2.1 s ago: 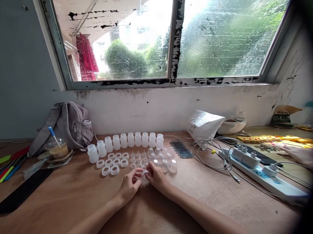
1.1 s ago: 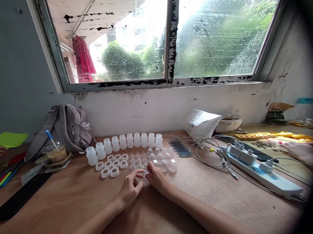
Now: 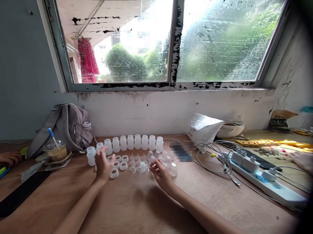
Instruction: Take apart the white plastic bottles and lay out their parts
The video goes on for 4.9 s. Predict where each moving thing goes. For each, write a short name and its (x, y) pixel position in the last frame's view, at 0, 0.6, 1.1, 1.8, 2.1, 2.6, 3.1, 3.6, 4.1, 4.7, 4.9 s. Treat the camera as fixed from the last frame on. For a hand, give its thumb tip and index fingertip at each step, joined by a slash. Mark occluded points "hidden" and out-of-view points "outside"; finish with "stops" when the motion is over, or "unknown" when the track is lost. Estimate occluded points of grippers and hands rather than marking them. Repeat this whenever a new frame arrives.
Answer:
white plastic bottle: (91, 156) (100, 154) (134, 173) (133, 174) (134, 175) (134, 177) (138, 184) (133, 177) (132, 175) (136, 181) (140, 186)
white screw ring with clear nipple: (153, 166) (153, 166) (145, 169) (144, 172) (145, 173) (143, 175) (146, 183) (141, 175) (141, 173) (145, 179) (149, 184)
clear dome cap: hidden hidden hidden hidden hidden (155, 167) (155, 167) (155, 169) (150, 164) (152, 178) (154, 183)
left hand: (114, 155)/(109, 148) (108, 155)/(101, 148) (136, 177)/(135, 164) (136, 179)/(135, 166) (137, 181)/(136, 167) (138, 184)/(138, 169) (140, 191)/(141, 176) (137, 185)/(137, 169) (137, 179)/(138, 170) (141, 187)/(142, 175) (145, 193)/(147, 178)
right hand: (151, 167)/(151, 168) (152, 166)/(151, 167) (150, 168)/(149, 169) (149, 169)/(150, 174) (149, 169)/(153, 177) (146, 176)/(148, 175) (143, 188)/(150, 186) (154, 167)/(153, 162) (154, 163)/(156, 162) (152, 165)/(151, 174) (151, 169)/(151, 179)

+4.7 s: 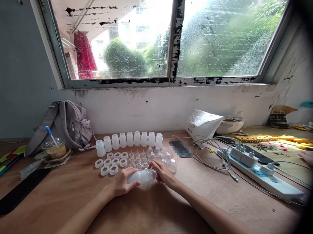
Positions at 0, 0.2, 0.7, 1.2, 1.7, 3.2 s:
white plastic bottle: (135, 178) (139, 183) (140, 182) (111, 152) (89, 153) (92, 154)
white screw ring with clear nipple: (145, 175) (149, 181) (149, 181) (107, 141) (86, 146) (90, 146)
white screw ring: (113, 170) (113, 170) (113, 170) (113, 170) (113, 170) (130, 177)
clear dome cap: (152, 175) (153, 180) (154, 180) (105, 137) (84, 142) (89, 142)
left hand: (140, 183)/(142, 172) (144, 189)/(146, 175) (146, 189)/(147, 175) (112, 152)/(111, 146) (92, 150)/(87, 150) (132, 181)/(133, 179)
right hand: (152, 162)/(150, 170) (150, 166)/(151, 176) (149, 166)/(150, 176) (154, 159)/(147, 164) (151, 162)/(146, 165) (145, 172)/(142, 163)

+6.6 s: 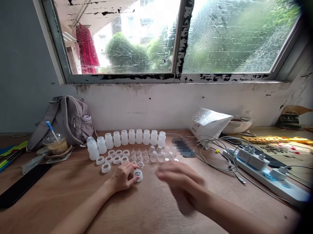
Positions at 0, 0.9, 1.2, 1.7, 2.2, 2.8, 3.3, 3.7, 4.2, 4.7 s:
white plastic bottle: (102, 146) (102, 146) (102, 146) (102, 146) (102, 146) (103, 143) (130, 167) (138, 170) (139, 174) (137, 175)
white screw ring: (138, 175) (137, 175) (141, 173) (144, 175) (149, 169) (149, 168) (154, 158) (148, 160) (148, 166) (147, 168)
clear silicone nipple: (138, 174) (138, 173) (141, 171) (145, 174) (150, 169) (150, 168) (155, 157) (151, 159) (152, 164) (150, 165)
left hand: (138, 178)/(140, 169) (136, 170)/(138, 172) (138, 168)/(140, 165) (138, 182)/(143, 173) (129, 162)/(129, 153) (107, 144)/(105, 143) (130, 160)/(132, 159) (142, 175)/(140, 157) (141, 180)/(143, 161) (140, 182)/(143, 163)
right hand: (163, 182)/(152, 179) (143, 181)/(139, 174) (145, 173)/(144, 171) (147, 173)/(148, 171) (150, 169)/(145, 165) (148, 166)/(145, 164) (159, 155)/(152, 152) (152, 165)/(153, 158) (153, 164)/(150, 159) (153, 165)/(153, 164)

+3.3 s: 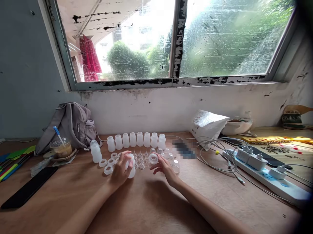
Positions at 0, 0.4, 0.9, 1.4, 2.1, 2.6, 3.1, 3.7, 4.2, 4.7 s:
white plastic bottle: (130, 166) (138, 169) (139, 173) (137, 175) (136, 177) (136, 179) (137, 179) (138, 182) (139, 180) (142, 180)
white screw ring: (154, 159) (147, 161) (148, 166) (146, 168) (147, 170) (147, 171) (146, 175) (149, 180) (152, 178) (153, 180)
clear silicone nipple: (154, 158) (150, 160) (151, 164) (150, 165) (150, 168) (150, 170) hidden hidden hidden hidden
left hand: (131, 160)/(133, 160) (142, 175)/(140, 158) (141, 180)/(143, 162) (141, 181)/(143, 164) (140, 183)/(143, 165) (140, 183)/(143, 166) (141, 185)/(140, 170) (140, 186)/(142, 173) (142, 186)/(144, 173) (137, 180)/(145, 178)
right hand: (158, 156)/(152, 153) (151, 165)/(152, 158) (152, 164)/(149, 160) (153, 165)/(152, 164) (151, 166)/(156, 172) (151, 165)/(159, 176) (149, 178)/(146, 168) (150, 170)/(150, 172) (150, 169)/(152, 178) (150, 169)/(154, 189)

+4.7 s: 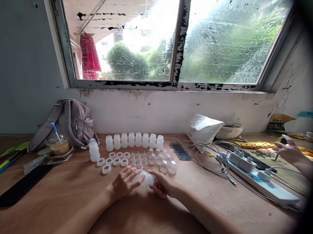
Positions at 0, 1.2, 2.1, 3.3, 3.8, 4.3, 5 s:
white plastic bottle: (142, 179) (139, 177) (135, 171) (134, 174) (141, 187) (141, 188) (141, 175)
white screw ring: (151, 180) (149, 175) (144, 167) (145, 171) (153, 186) (153, 186) (148, 166)
clear dome cap: (163, 167) (165, 165) (153, 163) (150, 167) (159, 184) (159, 185) (151, 162)
clear silicone nipple: hidden (153, 174) (148, 165) (149, 168) (157, 186) (157, 187) (150, 163)
left hand: (136, 180)/(145, 178) (141, 185)/(144, 170) (139, 175)/(138, 166) (139, 178)/(138, 169) (145, 195)/(145, 181) (145, 196)/(146, 182) (139, 178)/(143, 165)
right hand: (149, 169)/(152, 188) (159, 158)/(158, 161) (158, 163)/(155, 159) (155, 167)/(153, 163) (152, 165)/(150, 179) (150, 168)/(151, 179) (157, 161)/(154, 163)

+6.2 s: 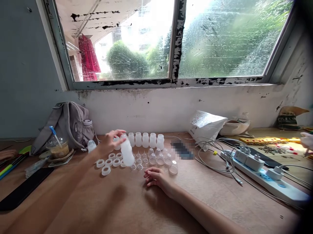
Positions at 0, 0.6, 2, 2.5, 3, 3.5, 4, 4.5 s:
white plastic bottle: (128, 154) (103, 148) stops
white screw ring: (125, 143) (101, 141) stops
white screw ring: (124, 163) (124, 163) (125, 162) (124, 170) (124, 170) (134, 178) (134, 180) (137, 180)
clear dome cap: (124, 138) (100, 137) stops
clear silicone nipple: (139, 167) (139, 167) (139, 167) (139, 167) (139, 169) (134, 178) (134, 179) (137, 177)
left hand: (125, 139)/(126, 134) (103, 138)/(101, 136) (124, 168)/(126, 161) (127, 171)/(125, 170) (127, 171)/(126, 171) (135, 184)/(136, 172) (137, 187)/(139, 174) (136, 175)/(138, 176)
right hand: (149, 171)/(147, 172) (148, 174)/(146, 173) (144, 179)/(140, 171) (140, 182)/(137, 171) (141, 181)/(137, 172) (149, 182)/(138, 182) (147, 181)/(139, 181) (144, 183)/(138, 174)

